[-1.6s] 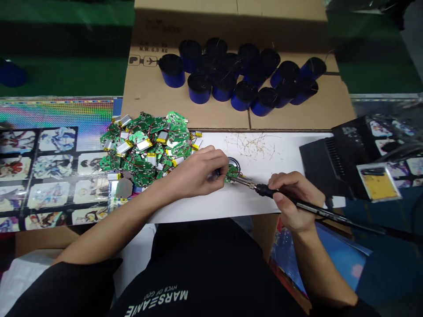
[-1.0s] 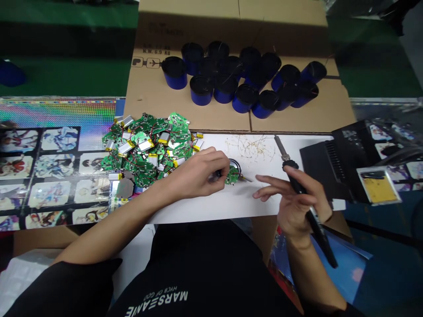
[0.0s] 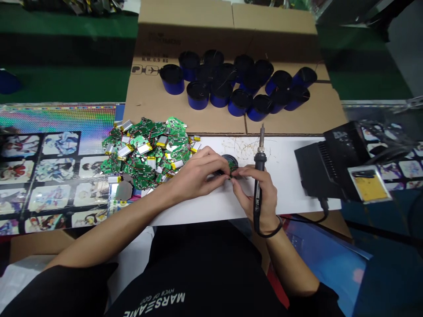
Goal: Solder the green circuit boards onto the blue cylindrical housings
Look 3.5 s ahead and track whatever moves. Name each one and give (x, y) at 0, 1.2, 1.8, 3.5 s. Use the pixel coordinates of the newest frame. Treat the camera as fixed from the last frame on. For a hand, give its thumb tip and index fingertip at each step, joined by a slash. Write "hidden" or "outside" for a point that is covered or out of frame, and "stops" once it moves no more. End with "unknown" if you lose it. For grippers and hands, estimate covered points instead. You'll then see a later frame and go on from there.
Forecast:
black soldering iron: (260, 164) (277, 204) (263, 201) hidden
right hand: (233, 181)/(239, 173) (279, 206)/(285, 201) (264, 205)/(267, 198) unknown

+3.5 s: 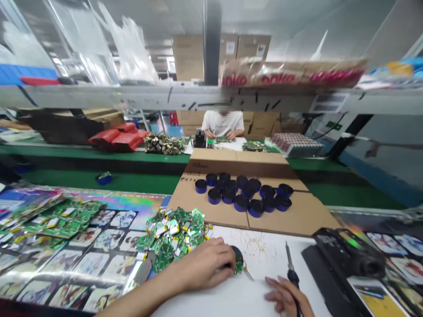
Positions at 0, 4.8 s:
blue cylindrical housing: (235, 259) (157, 173)
green circuit board: (238, 265) (157, 171)
left hand: (232, 273)/(235, 270) (170, 181)/(167, 167)

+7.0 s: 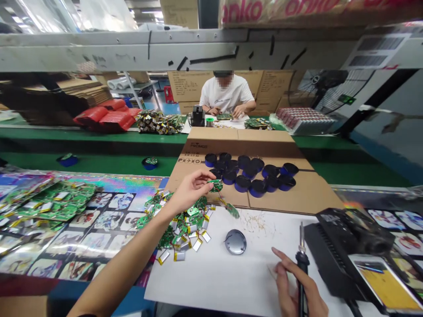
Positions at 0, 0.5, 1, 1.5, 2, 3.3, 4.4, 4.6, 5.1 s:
black soldering iron: (302, 261) (285, 245) (274, 241) (290, 246) (273, 252) (296, 269) (262, 238) (263, 239) (255, 243)
green circuit board: (215, 185) (227, 201) (245, 234) (260, 250) (250, 257) (239, 248) (236, 247) (237, 247) (233, 249)
green circuit board: (232, 210) (222, 229) (222, 229) (222, 229) hidden hidden hidden hidden hidden
left hand: (215, 185)/(214, 179) (227, 203)/(217, 198) (249, 237)/(242, 217) (227, 245)/(243, 229) (232, 254)/(238, 245) (234, 256)/(243, 244) (233, 238)/(235, 240) (235, 237)/(234, 231) (235, 240)/(233, 242)
right hand: (281, 264)/(280, 259) (248, 251)/(263, 244) (238, 246)/(256, 239) (257, 257)/(269, 247) (251, 266)/(257, 254) (297, 279)/(297, 268) (238, 256)/(242, 244) (241, 259)/(244, 251) (237, 261)/(236, 254)

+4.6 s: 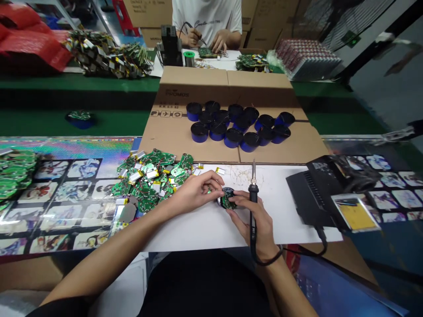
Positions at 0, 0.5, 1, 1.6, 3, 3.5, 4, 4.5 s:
black soldering iron: (253, 191) (246, 195) (256, 185) (256, 185) (252, 198) (257, 192) (257, 189) (263, 196)
left hand: (225, 193)/(223, 187) (225, 195)/(223, 198) (228, 201)/(225, 201) (229, 201)/(227, 201) (225, 206)/(223, 209) (228, 203)/(226, 204) (228, 204)/(226, 205) (222, 203)/(223, 208)
right hand: (230, 210)/(234, 204) (227, 212)/(226, 208) (232, 202)/(239, 197) (231, 202)/(239, 198) (231, 215)/(231, 210) (234, 212)/(238, 204) (231, 208)/(236, 203) (262, 215)/(256, 205)

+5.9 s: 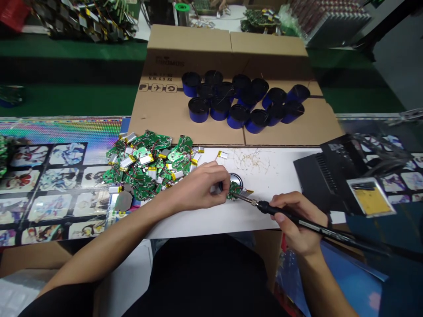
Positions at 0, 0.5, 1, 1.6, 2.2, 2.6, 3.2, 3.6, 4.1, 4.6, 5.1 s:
black soldering iron: (266, 207) (266, 207) (271, 208) (266, 182) (266, 176) (262, 176) (279, 184) (291, 212) (264, 224) stops
green circuit board: (233, 190) (233, 189) (233, 189) (233, 190) (236, 187) (236, 182) (238, 187) (240, 188) stops
left hand: (222, 191)/(225, 195) (225, 191)/(225, 195) (223, 191)/(225, 195) (226, 190)/(225, 194) (232, 190)/(232, 192) (232, 190)/(232, 192) (234, 190)/(233, 191) stops
right hand: (272, 209)/(271, 205) (272, 208)/(270, 205) (278, 209)/(277, 204) (236, 205)/(244, 192) (238, 196)/(244, 185) (237, 194)/(241, 186) (262, 201)/(260, 195) (293, 222)/(300, 217) (264, 231)/(270, 226) (264, 229)/(269, 224) (264, 227)/(269, 224)

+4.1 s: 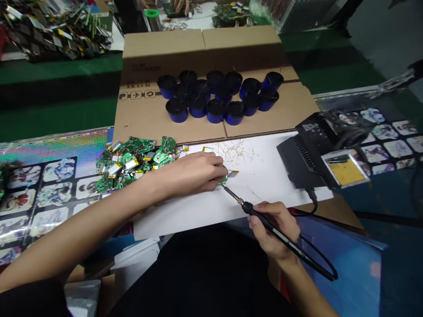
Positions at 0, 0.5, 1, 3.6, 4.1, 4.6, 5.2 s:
black soldering iron: (249, 209) (247, 207) (247, 206) hidden hidden (271, 169) (274, 169)
blue cylindrical housing: (223, 177) (222, 177) (222, 176) (57, 95) (59, 99) stops
green circuit board: (223, 180) (223, 180) (223, 179) (54, 90) (59, 95) stops
blue cylindrical housing: (167, 86) (167, 86) (167, 86) (167, 86) (167, 86) (132, 64) (224, 197)
left hand: (219, 180)/(217, 183) (218, 180)/(216, 182) (218, 179)/(216, 182) (84, 95)/(71, 86) (143, 77)/(136, 65) (151, 87)/(139, 58) (216, 213)/(236, 187)

